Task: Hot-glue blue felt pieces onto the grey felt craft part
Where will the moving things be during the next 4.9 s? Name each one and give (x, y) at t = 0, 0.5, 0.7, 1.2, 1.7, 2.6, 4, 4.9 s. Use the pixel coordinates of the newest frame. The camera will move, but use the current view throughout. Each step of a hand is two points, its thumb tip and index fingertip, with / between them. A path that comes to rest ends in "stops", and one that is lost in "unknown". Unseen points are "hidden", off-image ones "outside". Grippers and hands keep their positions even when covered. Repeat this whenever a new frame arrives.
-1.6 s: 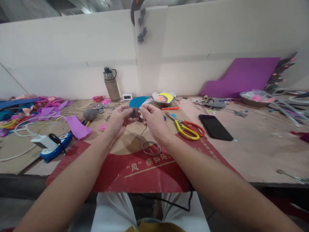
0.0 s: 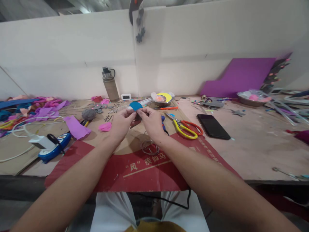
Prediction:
blue and grey felt crescent with string: (136, 108) (134, 108) (130, 107) (115, 103) (119, 103) (123, 102) stops
blue hot glue gun: (163, 121) (163, 121) (163, 121) (163, 121) (157, 116) (142, 104) (143, 106) (146, 105)
left hand: (139, 112)/(138, 113) (136, 111)/(135, 113) (131, 109)/(129, 111) (114, 103)/(110, 104) (119, 103)/(114, 105) (125, 105)/(122, 107) (124, 104)/(122, 107) (123, 104)/(120, 106)
right hand: (138, 110)/(136, 112) (138, 111)/(135, 113) (137, 112)/(134, 113) (147, 108)/(147, 117) unknown

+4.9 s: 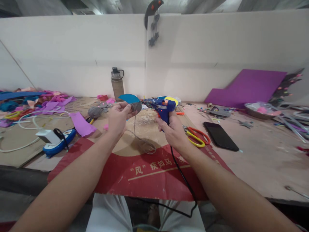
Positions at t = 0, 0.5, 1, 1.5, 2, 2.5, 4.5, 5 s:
blue hot glue gun: (161, 107) (162, 107) (160, 108) (158, 109) (158, 111) (157, 111) (166, 107) (162, 117)

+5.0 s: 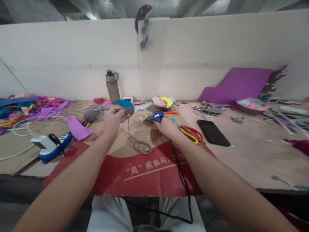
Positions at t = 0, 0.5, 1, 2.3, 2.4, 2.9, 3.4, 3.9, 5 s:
blue and grey felt crescent with string: (126, 106) (130, 108) (132, 108) (136, 110) (136, 110) (136, 111) (137, 110) (134, 111) (133, 111)
blue hot glue gun: (156, 117) (167, 123) stops
left hand: (126, 108)/(123, 110) (128, 112)/(128, 111) (132, 110)/(129, 111) (133, 111)/(130, 112) (134, 111)/(131, 112) (132, 113)/(133, 111) (136, 112)/(134, 112) (136, 112)/(135, 112) (137, 112)/(136, 113)
right hand: (155, 124)/(159, 125) (129, 117)/(134, 114) (141, 110)/(141, 112) (145, 109)/(143, 111) (145, 109)/(143, 111) (143, 111)/(144, 114) (143, 110)/(145, 113) (141, 111)/(142, 114) (140, 113)/(140, 115)

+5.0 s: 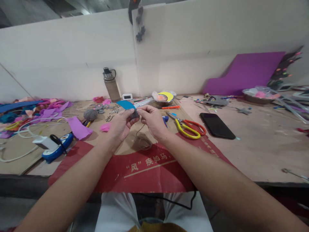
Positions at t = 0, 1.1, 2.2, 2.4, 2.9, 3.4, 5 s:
blue and grey felt crescent with string: (130, 108) (133, 108) (141, 104) (141, 104) (141, 104) (134, 103) (138, 103)

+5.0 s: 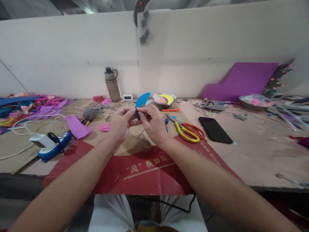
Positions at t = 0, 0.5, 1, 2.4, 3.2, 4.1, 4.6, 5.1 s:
blue and grey felt crescent with string: (141, 104) (128, 101) (121, 99) (133, 107) (132, 107) (130, 105) (129, 105) (128, 102)
blue hot glue gun: (166, 122) (166, 122) (157, 121) (147, 110) (147, 111) (152, 108) (154, 108) (158, 106)
left hand: (136, 108)/(134, 111) (122, 102)/(121, 104) (117, 101)/(116, 103) (128, 106)/(128, 109) (128, 106)/(127, 109) (126, 105)/(126, 108) (125, 104)/(126, 107) (124, 104)/(123, 106)
right hand: (140, 112)/(136, 111) (134, 116)/(134, 121) (157, 124)/(161, 126) (147, 120)/(145, 112) (146, 119)/(145, 105) (149, 117)/(148, 105) (150, 117)/(150, 106) (154, 115)/(154, 111)

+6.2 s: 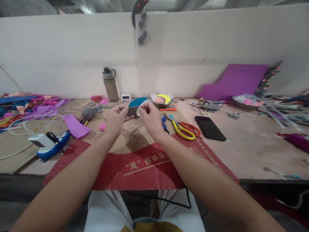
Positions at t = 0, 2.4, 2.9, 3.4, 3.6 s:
blue and grey felt crescent with string: (135, 106) (138, 108) (137, 108) (141, 107) (142, 106)
left hand: (130, 106)/(129, 109) (132, 110)/(133, 106) (135, 108)/(134, 110) (136, 110)/(131, 105) (139, 112)/(137, 111)

